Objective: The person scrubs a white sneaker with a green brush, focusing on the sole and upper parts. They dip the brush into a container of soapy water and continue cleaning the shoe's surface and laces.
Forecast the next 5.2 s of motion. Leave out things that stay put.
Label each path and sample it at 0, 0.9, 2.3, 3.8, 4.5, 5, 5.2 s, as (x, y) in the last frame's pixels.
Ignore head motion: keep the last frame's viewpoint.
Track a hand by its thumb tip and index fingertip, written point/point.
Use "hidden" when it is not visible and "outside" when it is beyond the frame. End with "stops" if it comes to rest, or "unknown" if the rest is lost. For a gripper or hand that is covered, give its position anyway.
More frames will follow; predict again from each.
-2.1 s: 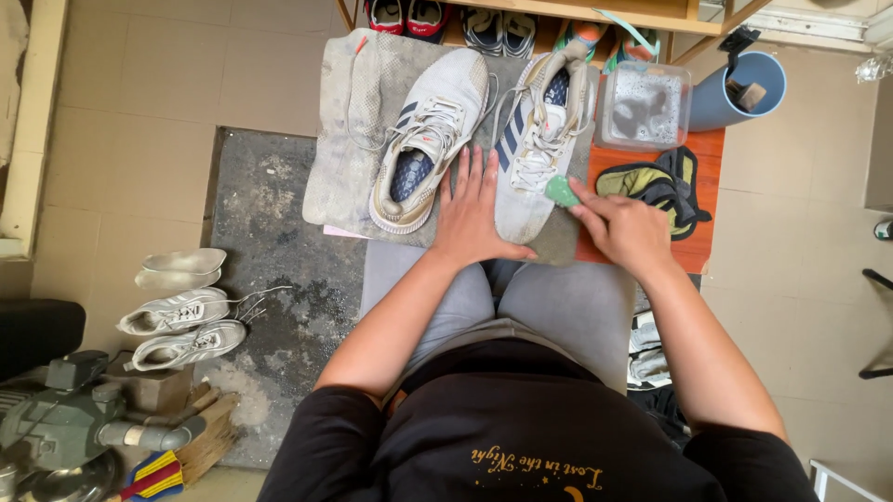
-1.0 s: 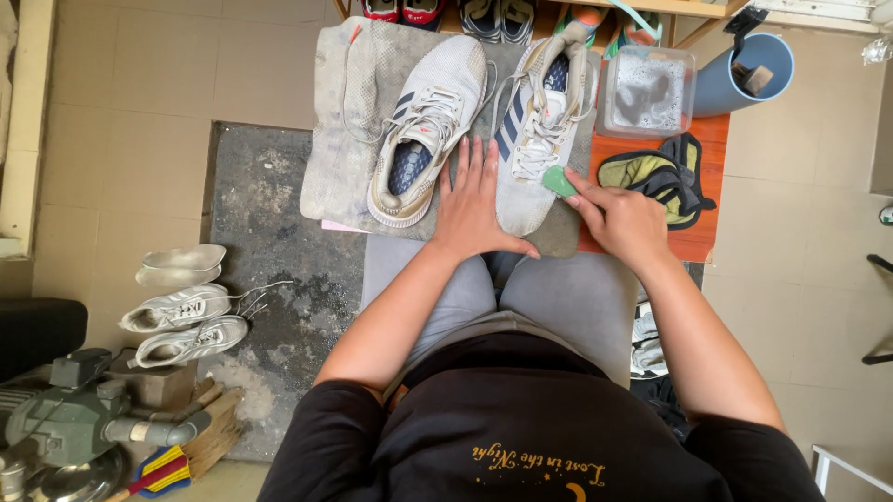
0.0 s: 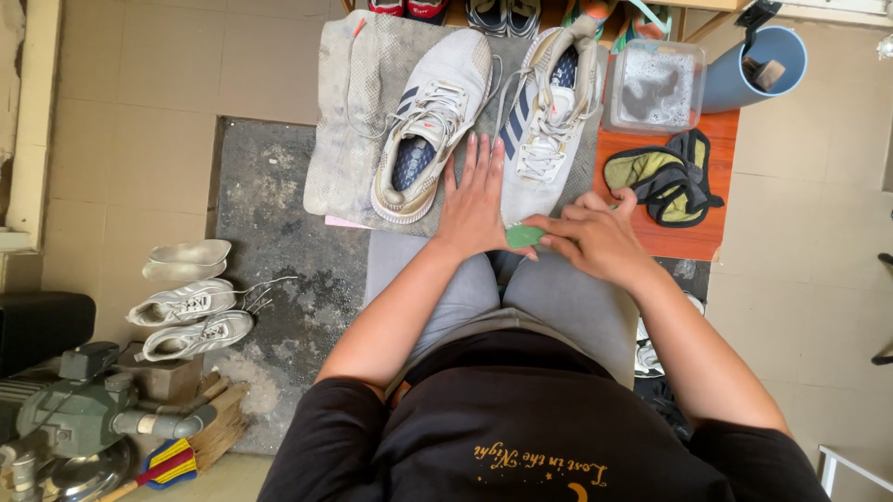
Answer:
green scrub brush: (533, 234) (556, 207) (566, 193) (540, 190) (527, 221) (522, 172) (522, 165)
right hand: (545, 238)/(532, 223) (561, 221)/(556, 198) (566, 209)/(570, 190) (543, 208)/(537, 182) (532, 235)/(519, 211) (531, 189)/(521, 161) (527, 179)/(519, 154)

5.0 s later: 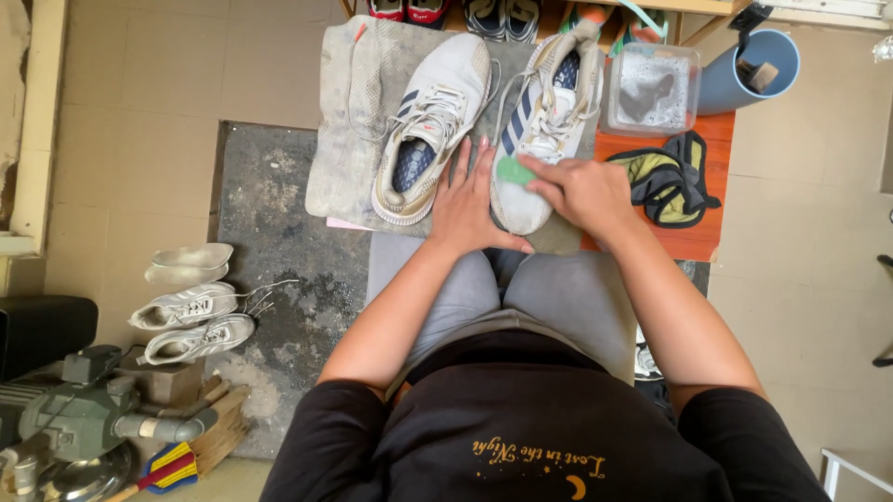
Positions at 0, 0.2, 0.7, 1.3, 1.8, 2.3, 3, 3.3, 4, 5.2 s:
green scrub brush: (523, 174) (523, 167) (513, 189) (518, 185) (519, 192) (628, 153) (665, 181) (663, 191) (677, 181) (600, 159)
white sneaker with navy stripes: (546, 132) (546, 132) (546, 132) (546, 132) (546, 132) (546, 132) (565, 119) (564, 117) (566, 110) (559, 127)
left hand: (531, 255)/(491, 148) (532, 253)/(491, 148) (534, 252)/(488, 147) (533, 251)/(491, 147) (534, 249)/(494, 145) (542, 242)/(494, 146) (573, 199)/(533, 129) (572, 195)/(532, 129) (575, 196)/(535, 124) (589, 102)/(578, 96)
right hand: (532, 190)/(522, 164) (528, 181)/(520, 157) (515, 201)/(506, 181) (520, 197)/(513, 175) (525, 198)/(522, 183) (642, 167)/(644, 129) (663, 197)/(657, 181) (660, 205)/(659, 187) (680, 186)/(663, 202) (560, 167)/(594, 160)

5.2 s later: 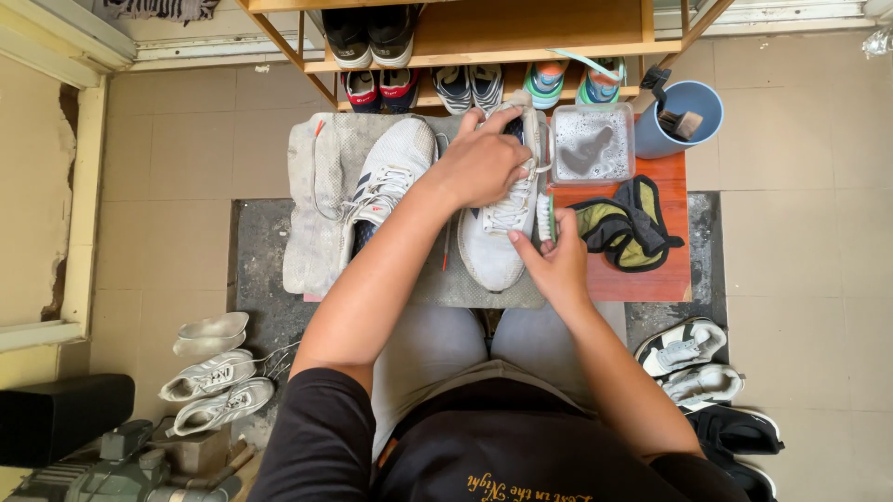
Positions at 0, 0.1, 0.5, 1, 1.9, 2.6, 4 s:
green scrub brush: (547, 223) (545, 217) (544, 235) (558, 245) (599, 172) (589, 166) (509, 202)
white sneaker with navy stripes: (502, 199) (510, 198) (495, 200) (507, 211) (493, 222) stops
left hand: (525, 174)/(517, 168) (524, 172)/(517, 168) (515, 161)/(508, 168) (515, 229)/(535, 189) (504, 225)/(504, 184) (494, 212)/(496, 190) (511, 213)/(506, 190)
right hand: (509, 236)/(543, 224) (496, 229)/(539, 211) (504, 246)/(546, 226) (520, 248)/(561, 239) (597, 198)/(615, 168) (603, 173)/(605, 167) (493, 199)/(510, 190)

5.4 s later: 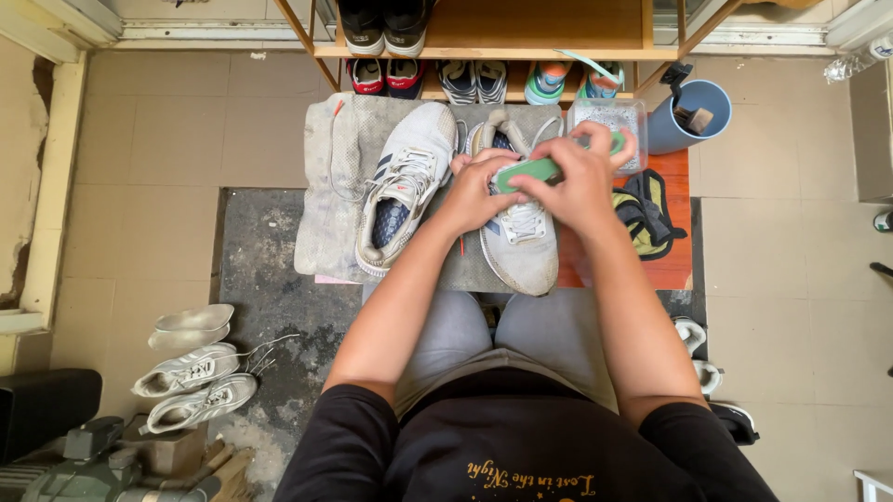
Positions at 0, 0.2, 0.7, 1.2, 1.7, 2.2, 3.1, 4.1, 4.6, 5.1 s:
green scrub brush: (537, 170) (534, 172) (558, 163) (567, 164) (561, 179) (547, 182) (570, 163) (545, 167) (529, 184) (540, 178)
left hand: (524, 201)/(522, 169) (528, 199)/(524, 170) (521, 205)/(523, 167) (515, 191)/(523, 151) (512, 159)/(519, 167) (515, 152)/(523, 159) (520, 151)/(531, 156) (521, 200)/(526, 158) (519, 185)/(526, 165) (514, 167)/(526, 161)
right hand: (513, 175)/(538, 158) (508, 175)/(532, 162) (531, 165)/(562, 151) (542, 166)/(570, 151) (536, 182)/(562, 168) (522, 181)/(547, 171) (544, 161)/(578, 157) (528, 190)/(526, 160) (525, 196)/(534, 160) (537, 187)/(539, 165)

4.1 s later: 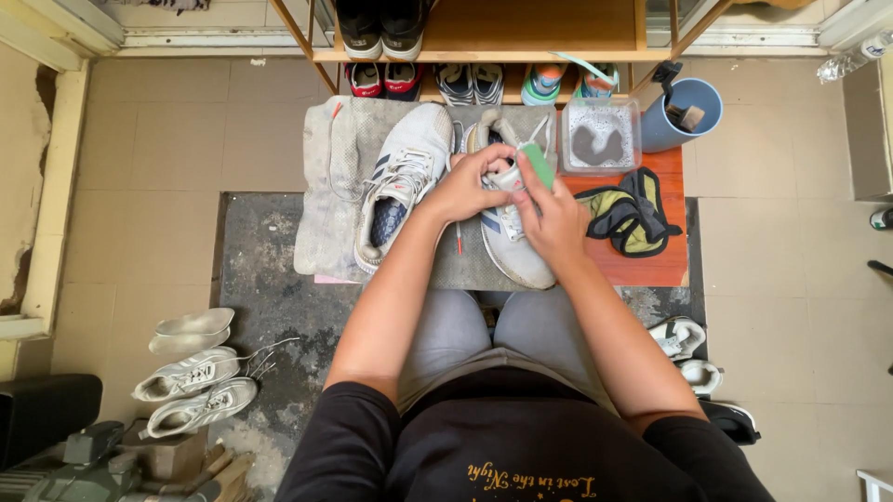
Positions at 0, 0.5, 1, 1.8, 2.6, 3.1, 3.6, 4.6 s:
green scrub brush: (537, 169) (521, 185) (532, 180) (540, 173) (544, 162) (531, 162) (520, 166) (602, 224)
left hand: (514, 201)/(518, 160) (512, 186)/(519, 167) (507, 169)/(519, 163) (503, 163)/(516, 160) (502, 160)/(516, 157) (503, 160)/(517, 155) (504, 157)/(519, 150) (525, 144)/(519, 155)
right hand: (521, 191)/(519, 162) (518, 197)/(526, 161) (530, 188)/(531, 166) (543, 176)/(543, 158) (545, 175)/(555, 143) (526, 175)/(541, 144) (518, 179)/(531, 148) (598, 226)/(586, 218)

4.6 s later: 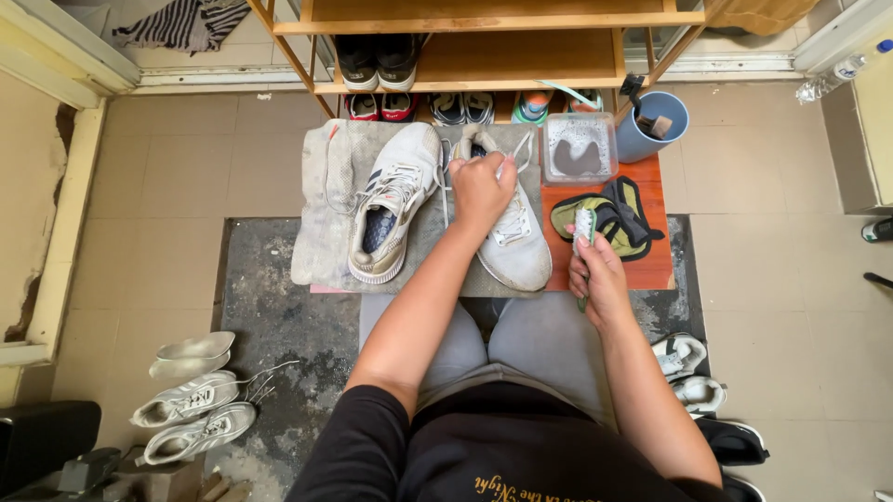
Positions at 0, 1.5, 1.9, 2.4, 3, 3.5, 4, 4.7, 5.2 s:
green scrub brush: (585, 234) (567, 251) (532, 257) (489, 275) (493, 288) (538, 261) (501, 319) (642, 196) (564, 190)
white sneaker with navy stripes: (505, 211) (482, 251) (476, 254) (475, 255) (474, 253) (477, 253) (479, 255) (533, 242) (488, 235)
left hand: (510, 162)/(505, 172) (477, 177)/(491, 186) (499, 292)/(488, 211) (491, 315)/(494, 216) (488, 328)/(492, 214) (478, 270)/(465, 215) (502, 259)/(492, 218) (489, 249)/(494, 237) (478, 261)/(474, 253)
right hand: (581, 236)/(570, 229) (562, 259)/(564, 240) (526, 270)/(534, 242) (494, 284)/(486, 269) (493, 300)/(491, 285) (507, 271)/(518, 233) (479, 332)/(508, 282) (608, 189)/(614, 195) (543, 190)/(557, 199)

